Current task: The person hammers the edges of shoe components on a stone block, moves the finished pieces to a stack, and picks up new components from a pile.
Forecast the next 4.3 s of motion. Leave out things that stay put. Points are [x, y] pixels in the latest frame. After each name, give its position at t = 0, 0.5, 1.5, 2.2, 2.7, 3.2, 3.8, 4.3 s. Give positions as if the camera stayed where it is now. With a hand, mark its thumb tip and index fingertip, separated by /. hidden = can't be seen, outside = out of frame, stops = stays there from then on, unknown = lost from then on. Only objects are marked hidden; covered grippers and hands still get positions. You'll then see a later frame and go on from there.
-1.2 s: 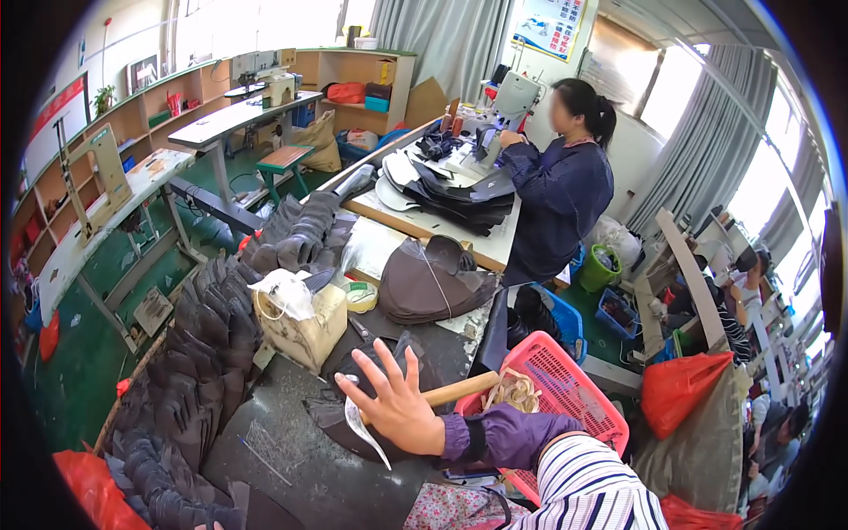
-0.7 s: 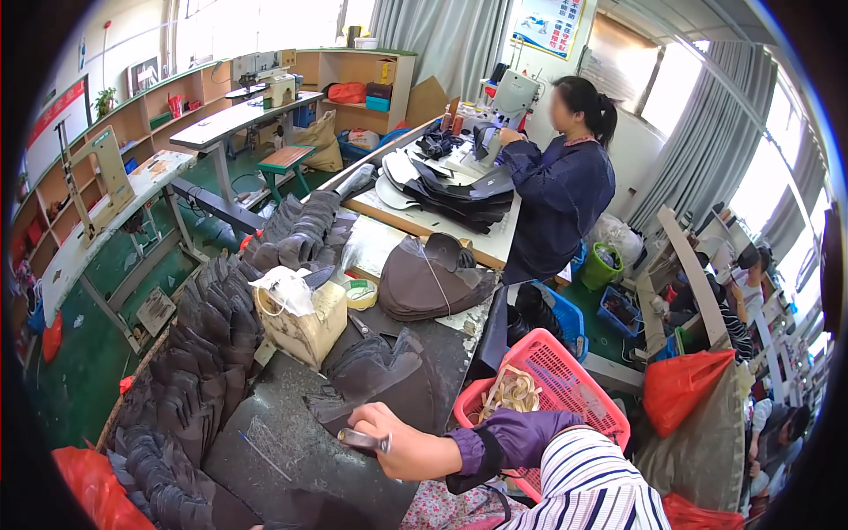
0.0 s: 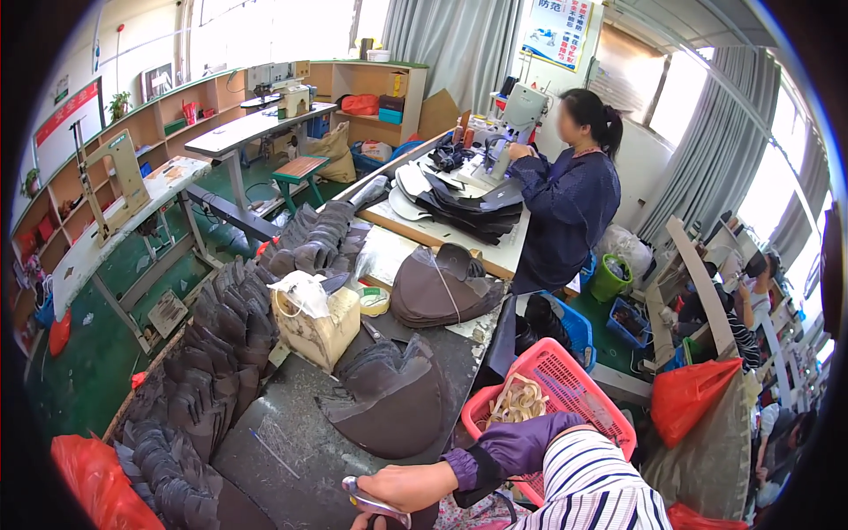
metal hammer with wooden handle: [376, 502] [397, 521] [378, 512] [389, 510] [398, 509] [415, 498] [413, 493] [402, 486]
left hand: [380, 520]/[381, 512] [388, 524]/[396, 515] [375, 525]/[372, 524] [365, 516]/[350, 510] [358, 507]/[354, 501] [363, 503]/[363, 490] [355, 503]/[361, 496] [359, 510]/[362, 498]
right hand: [380, 513]/[367, 496] [394, 524]/[389, 513] [377, 511]/[368, 497] [398, 513]/[400, 507] [401, 519]/[402, 508] [418, 505]/[399, 496] [412, 502]/[393, 494] [397, 498]/[381, 490]

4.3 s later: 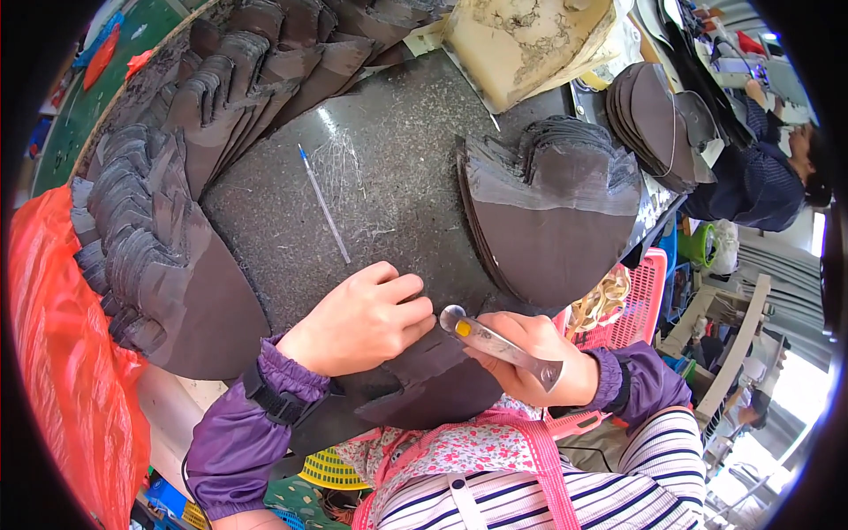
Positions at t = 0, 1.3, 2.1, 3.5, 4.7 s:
metal hammer with wooden handle: [497, 346] [482, 346] [465, 357] hidden [457, 369]
dark brown shoe upper piece: [429, 378] [436, 384] [435, 389] [429, 394] [436, 398]
left hand: [405, 338]/[420, 321] [415, 347]/[417, 332] [409, 361]/[409, 343] [399, 374]/[390, 356] [410, 385]/[401, 372]
right hand: [476, 356]/[467, 337] [468, 357]/[448, 335] [461, 365]/[442, 337] unknown

